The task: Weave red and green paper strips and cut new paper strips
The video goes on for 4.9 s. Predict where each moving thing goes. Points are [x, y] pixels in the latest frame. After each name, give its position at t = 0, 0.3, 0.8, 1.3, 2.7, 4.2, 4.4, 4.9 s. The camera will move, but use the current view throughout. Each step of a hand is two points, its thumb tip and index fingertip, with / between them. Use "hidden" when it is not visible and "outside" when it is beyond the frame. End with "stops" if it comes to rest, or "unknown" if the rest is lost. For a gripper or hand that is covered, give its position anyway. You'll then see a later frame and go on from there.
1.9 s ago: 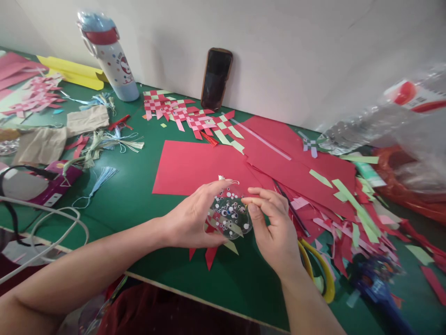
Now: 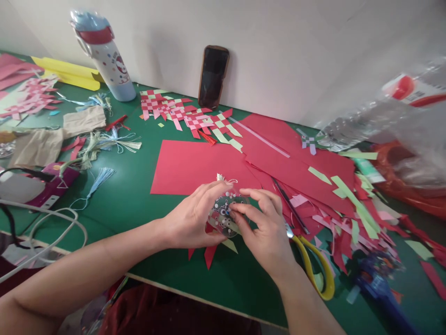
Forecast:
clear plastic tray of googly eyes: [226, 215] [226, 216] [229, 230] [227, 201] [152, 143] stops
small googly eye: hidden hidden hidden hidden hidden [176, 253] [176, 245] [195, 261]
blue hot glue gun: [380, 290] [380, 290] [380, 290] [380, 290] [380, 290] [380, 290] [385, 299] [380, 290]
left hand: [225, 229]/[237, 185] [224, 231]/[237, 187] [228, 245]/[245, 198] [223, 226]/[225, 173] [199, 169]/[202, 163] [179, 250]/[173, 249] [179, 245]/[172, 236] [196, 258]/[195, 246]
right hand: [236, 210]/[230, 207] [237, 210]/[231, 206] [238, 208]/[235, 205] [260, 198]/[252, 201] [266, 207]/[257, 207] [380, 323]/[368, 299] [398, 319]/[392, 294] [384, 305]/[384, 278]

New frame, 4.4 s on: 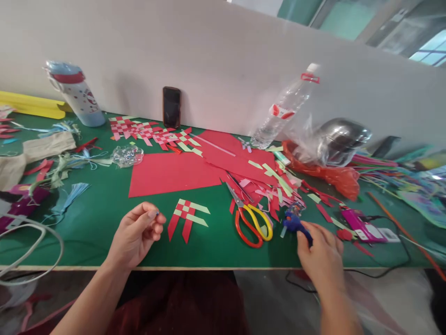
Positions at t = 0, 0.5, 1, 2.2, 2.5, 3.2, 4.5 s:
small googly eye: [157, 216] [173, 225] [189, 234] [190, 225] [190, 224] [190, 225] [186, 224]
blue hot glue gun: [296, 226] [296, 224] [331, 237] [229, 248] [229, 248] [229, 248] [315, 222]
left hand: [160, 211]/[153, 214] [173, 219]/[172, 216] [189, 234]/[193, 231] [191, 223]/[195, 223] [191, 224]/[195, 222] [192, 224]/[194, 223] [187, 223]/[189, 223]
right hand: [301, 233]/[299, 222] [297, 231]/[297, 217] [310, 236]/[304, 232] [229, 265]/[226, 242] [228, 264]/[225, 242] [229, 263]/[227, 242] [300, 232]/[314, 214]

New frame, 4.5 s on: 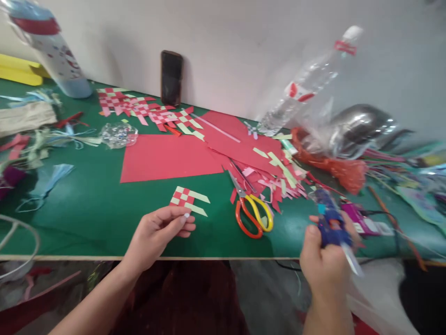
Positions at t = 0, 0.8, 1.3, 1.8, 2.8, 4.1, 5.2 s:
small googly eye: [187, 215] [185, 219] [188, 216] [185, 214] [181, 224] [176, 185] [175, 184]
blue hot glue gun: [330, 221] [296, 224] [298, 225] [298, 219] stops
left hand: [188, 214]/[189, 213] [186, 223]/[183, 216] [188, 217]/[189, 214] [186, 214]/[188, 212] [184, 223]/[191, 224] [169, 225]/[171, 200] [168, 218]/[170, 201]
right hand: [309, 229]/[327, 210] [316, 234]/[315, 224] [304, 239]/[308, 229] [309, 239]/[303, 228] [196, 222]/[184, 222] [180, 185]/[179, 186] [181, 186]/[181, 186]

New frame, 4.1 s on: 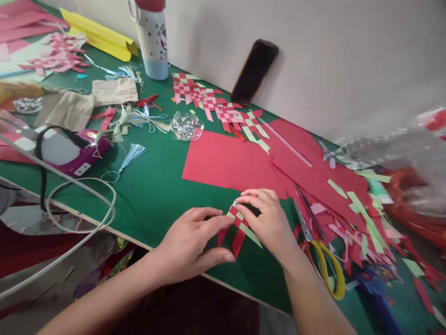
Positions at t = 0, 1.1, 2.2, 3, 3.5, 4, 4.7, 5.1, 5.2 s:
small googly eye: [236, 203] [234, 201] [234, 201] [236, 201] hidden hidden [263, 234] [248, 213] [243, 205]
red and green woven paper fish: [238, 221] [238, 221] [238, 221] [238, 221] [231, 243] [245, 265] [255, 242] [244, 220] [238, 209]
left hand: [234, 258]/[233, 222] [227, 243]/[229, 221] [225, 240]/[230, 220] [219, 230]/[229, 210] [239, 302]/[261, 256] outside/[285, 280] [265, 245]/[259, 196] [253, 222]/[251, 181] [246, 207]/[240, 169]
right hand: [238, 203]/[235, 203] [239, 204]/[238, 204] [239, 201]/[237, 204] [259, 202]/[250, 193] [255, 252]/[253, 248] [268, 261]/[269, 262] [331, 270]/[321, 277] [391, 285]/[370, 283] [434, 300]/[406, 301]

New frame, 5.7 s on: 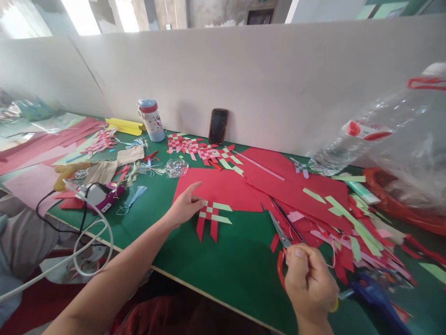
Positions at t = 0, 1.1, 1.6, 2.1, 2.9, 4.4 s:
small googly eye: [205, 203] [200, 195] hidden hidden hidden hidden
red and green woven paper fish: [210, 213] [205, 203] [185, 152] [181, 163] [147, 158] [134, 155]
left hand: [207, 202]/[201, 182] [205, 201]/[197, 179] [183, 145]/[184, 146] [180, 165]/[174, 155] [148, 160]/[141, 155] [141, 161]/[133, 160]
right hand: [297, 249]/[289, 253] [299, 255]/[295, 256] [301, 253]/[298, 252] [277, 255]/[275, 253] [199, 177]/[194, 170] [172, 168]/[175, 163]

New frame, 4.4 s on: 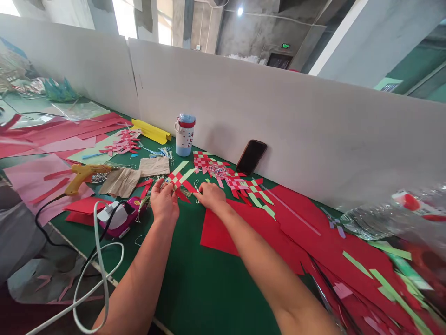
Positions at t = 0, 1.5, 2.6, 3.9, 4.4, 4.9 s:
red and green woven paper fish: [176, 181] [208, 196] stops
rectangular red paper sheet: [244, 240] [221, 300] [233, 301] stops
stack of trimmed red paper sheets: [321, 239] [321, 239] [320, 228] [331, 236] [335, 239] [355, 251]
short light green paper strip: hidden hidden hidden [281, 212] [277, 210] [287, 232]
left hand: [173, 183]/[163, 179] [218, 214]/[217, 195] unknown
right hand: [197, 192]/[200, 187] [279, 270]/[273, 249] [316, 244]/[322, 237] [284, 227]/[288, 220] [271, 215]/[275, 209] [281, 230]/[279, 225]

